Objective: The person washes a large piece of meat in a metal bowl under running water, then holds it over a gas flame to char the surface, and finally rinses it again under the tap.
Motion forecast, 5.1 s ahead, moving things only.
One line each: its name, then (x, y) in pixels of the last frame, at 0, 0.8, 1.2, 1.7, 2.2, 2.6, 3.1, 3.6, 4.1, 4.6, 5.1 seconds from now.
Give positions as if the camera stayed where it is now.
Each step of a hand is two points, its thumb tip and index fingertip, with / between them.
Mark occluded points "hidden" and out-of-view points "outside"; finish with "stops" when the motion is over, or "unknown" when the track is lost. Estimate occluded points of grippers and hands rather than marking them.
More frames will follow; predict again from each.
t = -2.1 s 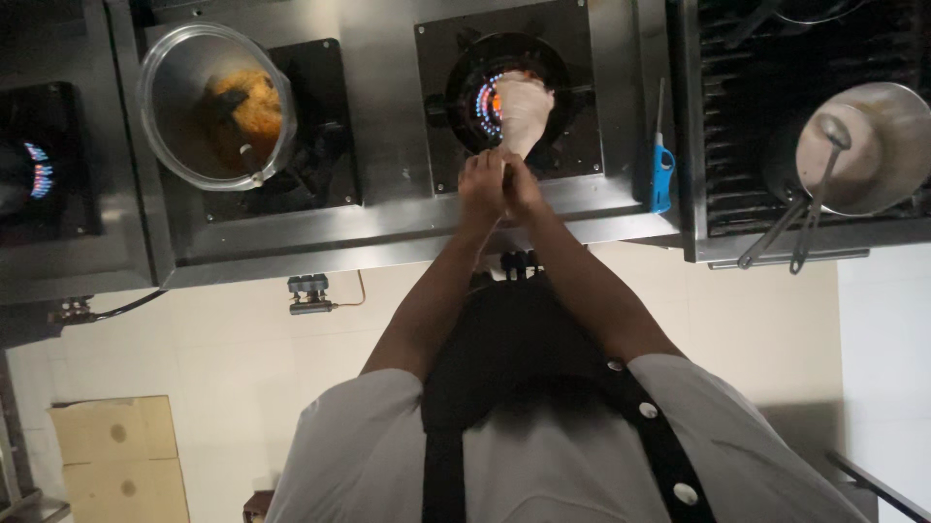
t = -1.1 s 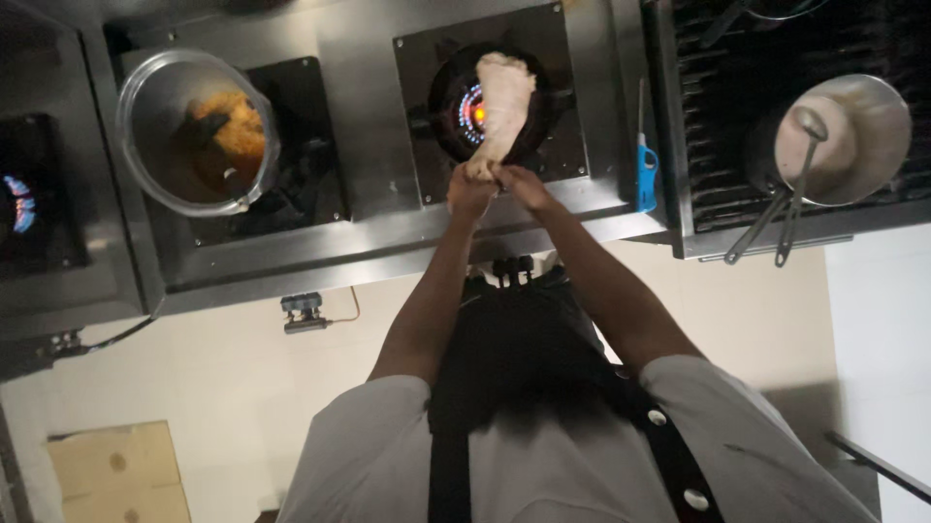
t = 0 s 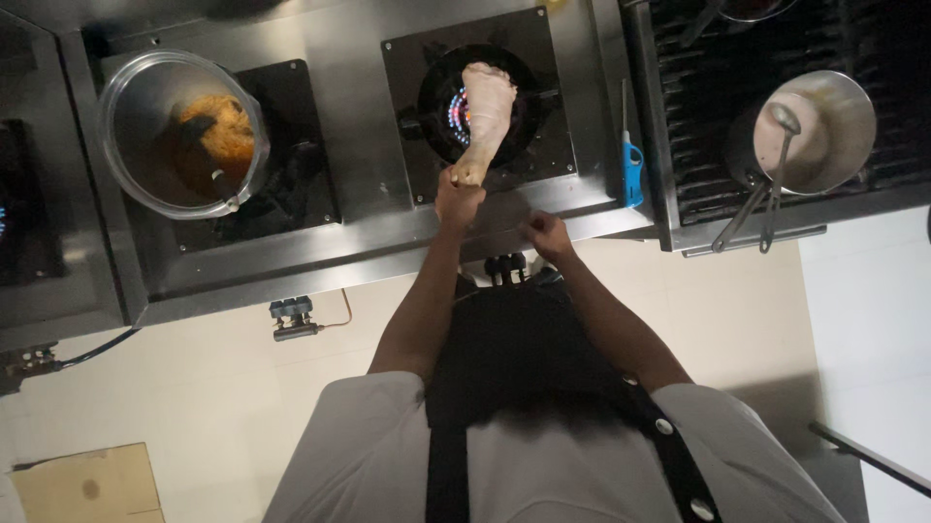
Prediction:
large raw pork leg: (486, 119) (487, 117) (483, 120) (478, 126) (480, 132) (475, 160) (474, 184) (466, 189) (333, 309) outside outside
left hand: (479, 190)/(450, 163) (484, 186)/(466, 164) (482, 189)/(464, 170) (470, 197)/(454, 175) (471, 202)/(455, 186) (470, 244)/(450, 217) (477, 279)/(456, 248) (473, 292)/(451, 257) (369, 419)/(335, 387) outside outside
right hand: (518, 225)/(523, 226) (520, 226)/(526, 226) (525, 220)/(527, 227) (507, 265)/(513, 266) (493, 290)/(502, 277) (480, 276)/(485, 259) (481, 281)/(486, 279) (499, 277)/(502, 275) (391, 322)/(380, 318) outside outside

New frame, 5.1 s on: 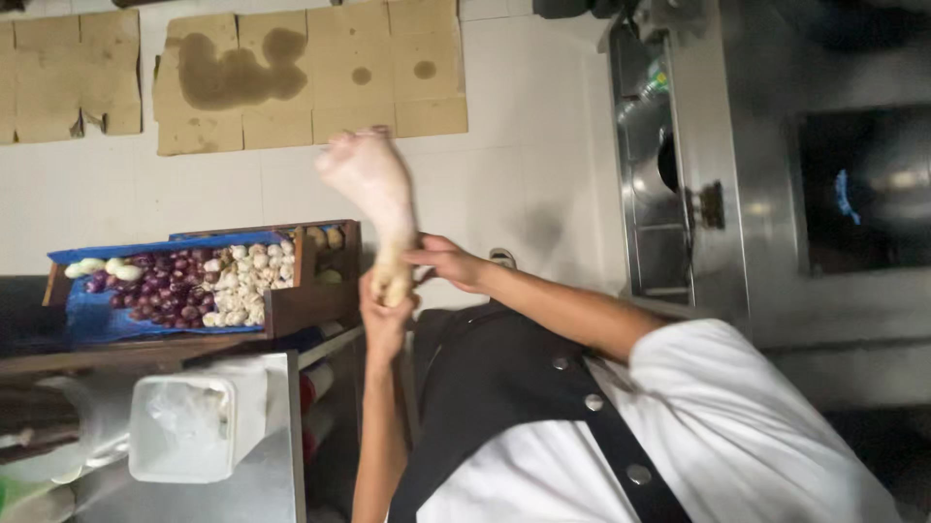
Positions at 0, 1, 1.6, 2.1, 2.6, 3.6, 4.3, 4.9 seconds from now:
large raw pork leg: (381, 203) outside outside outside outside outside outside outside
left hand: (412, 296)/(387, 263) outside outside outside outside outside outside outside
right hand: (407, 253)/(394, 244) outside outside outside outside outside outside outside

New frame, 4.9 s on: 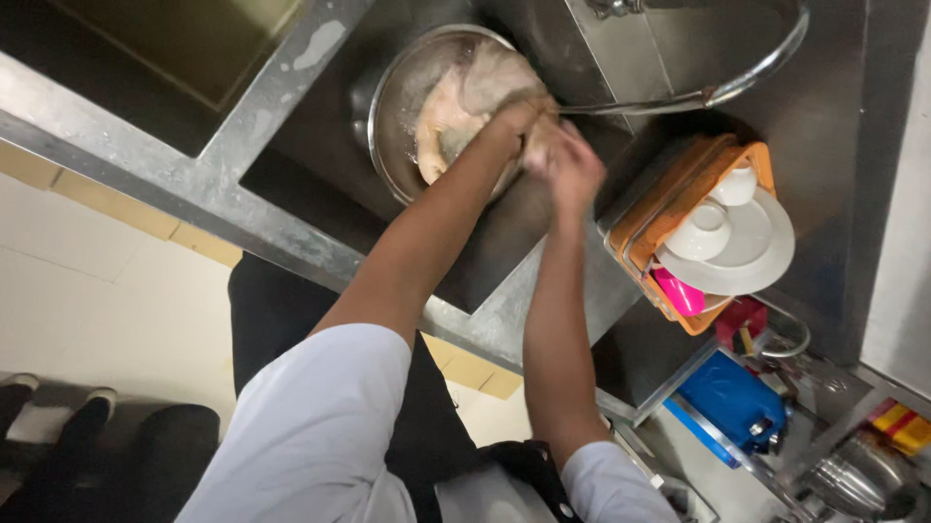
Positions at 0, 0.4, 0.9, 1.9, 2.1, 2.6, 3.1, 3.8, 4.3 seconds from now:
large raw pork leg: (515, 102) (521, 89) (522, 103) (481, 122) (482, 131) (536, 122) (557, 72) (547, 65) (531, 85)
large steel mixing bowl: (455, 116) (455, 116) (456, 112) (547, 162) (551, 219) (568, 349) (603, 384) (638, 398) (638, 398)
left hand: (563, 90)/(562, 95) (568, 85)/(569, 93) (566, 106)/(562, 116) (515, 113)/(513, 144) (523, 117)/(520, 145) (566, 98)/(563, 132) (587, 47)/(565, 68) (560, 26)/(560, 48) (551, 45)/(549, 73)
right hand: (558, 133)/(565, 125) (424, 204)/(425, 197) (502, 159)/(510, 151) (546, 189)/(549, 191) (549, 250)/(552, 256) (509, 409)/(518, 407) (505, 394)/(504, 388) (591, 81)/(584, 76) (535, 97)/(507, 109)

